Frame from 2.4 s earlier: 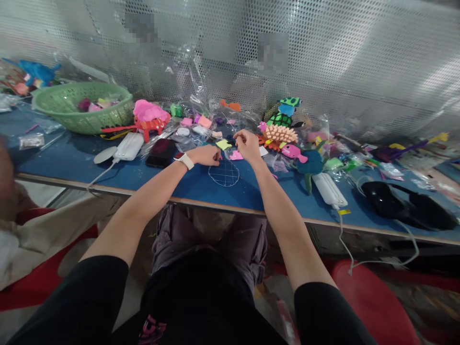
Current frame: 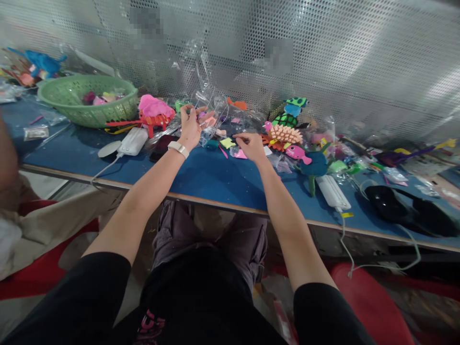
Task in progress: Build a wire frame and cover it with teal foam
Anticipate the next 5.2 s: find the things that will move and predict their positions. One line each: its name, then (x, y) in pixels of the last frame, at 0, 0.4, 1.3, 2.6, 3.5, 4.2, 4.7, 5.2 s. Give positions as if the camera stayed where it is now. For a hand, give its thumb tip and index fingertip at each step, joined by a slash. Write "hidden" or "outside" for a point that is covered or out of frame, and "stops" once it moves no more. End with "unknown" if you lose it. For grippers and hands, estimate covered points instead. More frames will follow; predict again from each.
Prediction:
round wire grid frame: (206, 111) (209, 111) (213, 112) (205, 105) (207, 106) (209, 103) (210, 104) (214, 105)
left hand: (197, 99)/(200, 100) (202, 104)/(199, 99) (199, 107)/(197, 102) (187, 99)/(191, 97) (192, 105)/(193, 100) (196, 103)/(191, 98) stops

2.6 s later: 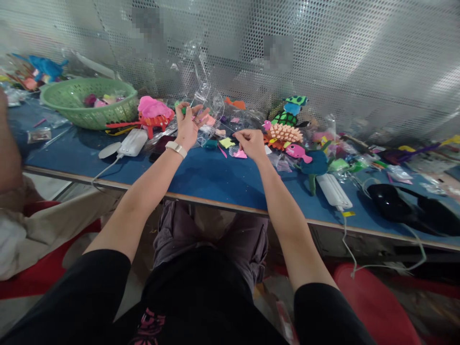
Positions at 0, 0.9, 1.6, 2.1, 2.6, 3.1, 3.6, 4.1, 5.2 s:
round wire grid frame: (203, 105) (206, 106) (208, 103) (209, 104) (212, 105) (222, 113) stops
left hand: (185, 100)/(190, 97) (191, 105)/(192, 100) (194, 104)/(190, 99) (195, 106)/(190, 99) (198, 104)/(195, 100) (215, 114)/(207, 113) (216, 118)/(207, 113) (216, 117)/(209, 115) (218, 120)/(212, 117)
right hand: (232, 131)/(233, 141) (228, 134)/(226, 137) (228, 140)/(224, 138) (230, 139)/(224, 138) (228, 139)/(225, 138) stops

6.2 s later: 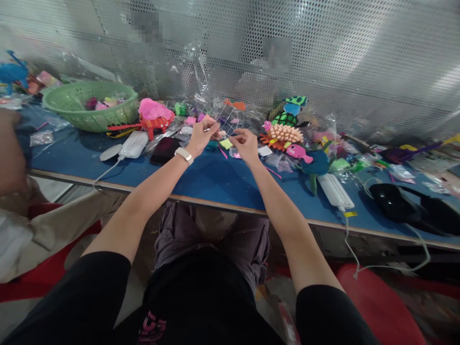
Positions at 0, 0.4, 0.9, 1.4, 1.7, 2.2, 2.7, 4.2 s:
left hand: (220, 122)/(216, 128) (221, 120)/(214, 127) (216, 118)/(210, 124) (216, 122)/(209, 125) (217, 121)/(208, 125) (222, 125)/(211, 129) (220, 122)/(210, 128) (214, 112)/(207, 126)
right hand: (225, 135)/(232, 135) (227, 136)/(230, 139) (226, 136)/(229, 139) (225, 136)/(229, 136) (227, 137)/(228, 136) (231, 126)/(232, 134) stops

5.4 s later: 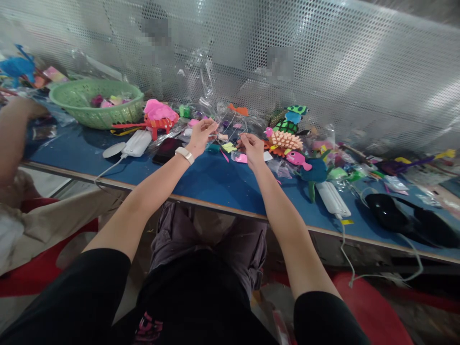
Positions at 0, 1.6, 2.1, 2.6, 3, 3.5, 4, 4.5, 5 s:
round wire grid frame: (232, 126) (237, 126) (238, 125) (237, 124) (235, 124) (238, 133) (225, 150) (227, 159) (227, 158)
right hand: (239, 131)/(239, 136) (244, 128)/(241, 133) (244, 125)/(243, 132) (242, 127)/(241, 134) (242, 129)/(240, 135) (237, 136)/(247, 122) (233, 137)/(232, 145) (229, 138)/(230, 149) (228, 137)/(231, 148)

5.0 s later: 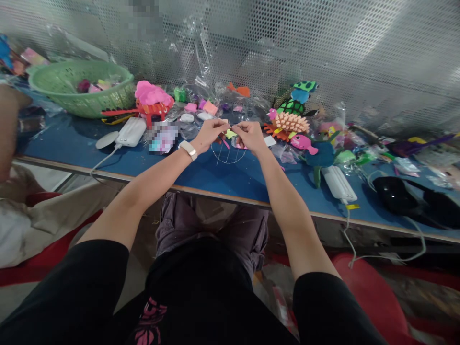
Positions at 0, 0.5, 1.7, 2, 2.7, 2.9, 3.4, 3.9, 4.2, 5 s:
right hand: (228, 121)/(232, 134) (227, 121)/(229, 121) (229, 122)/(228, 123) (230, 121)/(229, 123) (228, 120)/(228, 121) (228, 119)/(228, 121) (228, 121)/(227, 121) (229, 121)/(225, 122) (230, 121)/(228, 123) (230, 122)/(227, 114)

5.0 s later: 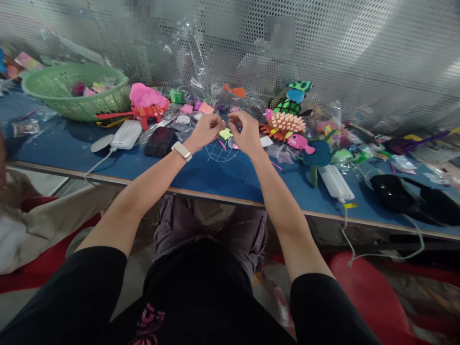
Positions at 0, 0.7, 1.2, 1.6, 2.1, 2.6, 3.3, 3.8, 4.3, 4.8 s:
left hand: (229, 124)/(219, 130) (228, 125)/(219, 131) (228, 125)/(221, 131) (231, 130)/(221, 133) (232, 131)/(221, 135) (231, 132)/(222, 136) (236, 135)/(225, 138) (228, 122)/(221, 128) (233, 125)/(221, 127) (233, 125)/(222, 127)
right hand: (226, 123)/(223, 116) (224, 123)/(222, 110) (222, 127)/(221, 120) (226, 132)/(225, 131) (228, 131)/(227, 134) (226, 135)/(229, 137) (224, 127)/(232, 133) (230, 123)/(224, 124) (222, 123)/(222, 121) (223, 118)/(222, 124)

